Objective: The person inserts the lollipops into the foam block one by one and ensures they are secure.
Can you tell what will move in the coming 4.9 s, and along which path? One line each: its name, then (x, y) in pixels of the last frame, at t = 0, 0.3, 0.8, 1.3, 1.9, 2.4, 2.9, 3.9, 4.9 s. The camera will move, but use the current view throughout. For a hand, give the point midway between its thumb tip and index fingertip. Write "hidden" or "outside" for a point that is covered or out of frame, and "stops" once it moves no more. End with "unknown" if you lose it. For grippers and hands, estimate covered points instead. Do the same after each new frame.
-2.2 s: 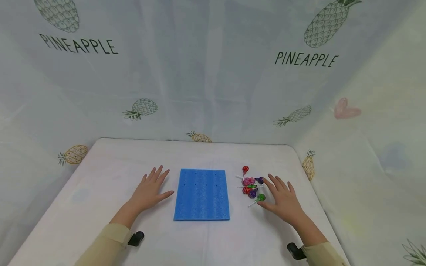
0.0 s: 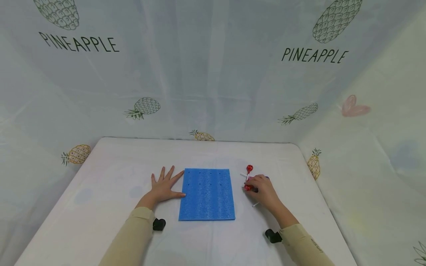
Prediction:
red lollipop: (248, 188) (242, 183) (232, 177) (218, 170) (204, 166) (199, 164) (196, 161) (189, 164) (189, 164)
right hand: (247, 191) (242, 187) (232, 180) (217, 172) (203, 168) (198, 164) (195, 163) (188, 166) (188, 166)

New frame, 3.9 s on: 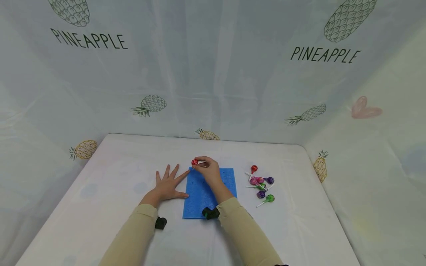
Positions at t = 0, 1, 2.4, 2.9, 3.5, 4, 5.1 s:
right hand: (193, 164) (192, 164) (191, 165) (194, 165) (208, 171) (224, 179) (258, 197)

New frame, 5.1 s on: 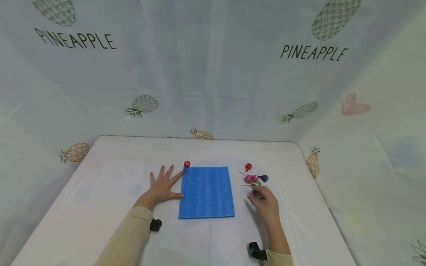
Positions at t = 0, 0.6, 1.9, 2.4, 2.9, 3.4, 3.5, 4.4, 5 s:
purple lollipop: (256, 193) (256, 193) (255, 191) (253, 186) (242, 180) (228, 177) (224, 176) (209, 166) (203, 163)
right hand: (252, 195) (257, 196) (257, 193) (254, 189) (243, 183) (228, 178) (225, 177) (209, 167) (204, 164)

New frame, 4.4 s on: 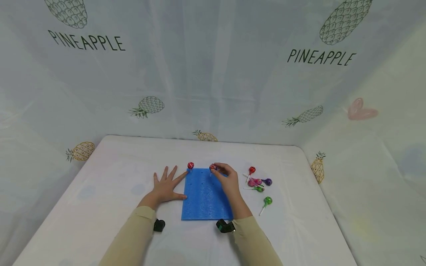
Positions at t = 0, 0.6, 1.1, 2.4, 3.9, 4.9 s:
purple lollipop: (213, 168) (207, 165) (206, 164) stops
right hand: (213, 168) (208, 165) (206, 165) (204, 166) (205, 167) (224, 179)

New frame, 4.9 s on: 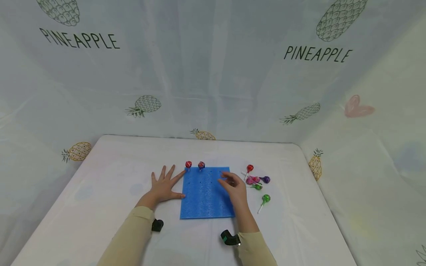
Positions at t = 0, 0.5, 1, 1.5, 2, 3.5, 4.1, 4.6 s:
right hand: (222, 178) (238, 185) (247, 192) (258, 197) (269, 198) (270, 200) (269, 198) (262, 197)

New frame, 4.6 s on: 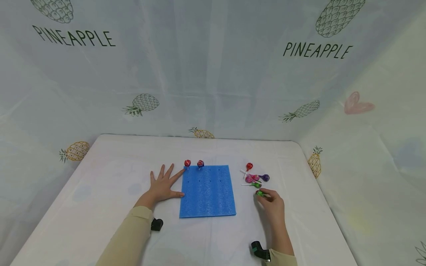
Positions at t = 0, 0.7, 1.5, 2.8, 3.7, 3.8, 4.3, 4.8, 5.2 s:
green lollipop: (260, 194) (245, 190) (235, 179) (220, 163) (214, 161) stops
right hand: (261, 196) (245, 193) (233, 182) (219, 165) (213, 161) stops

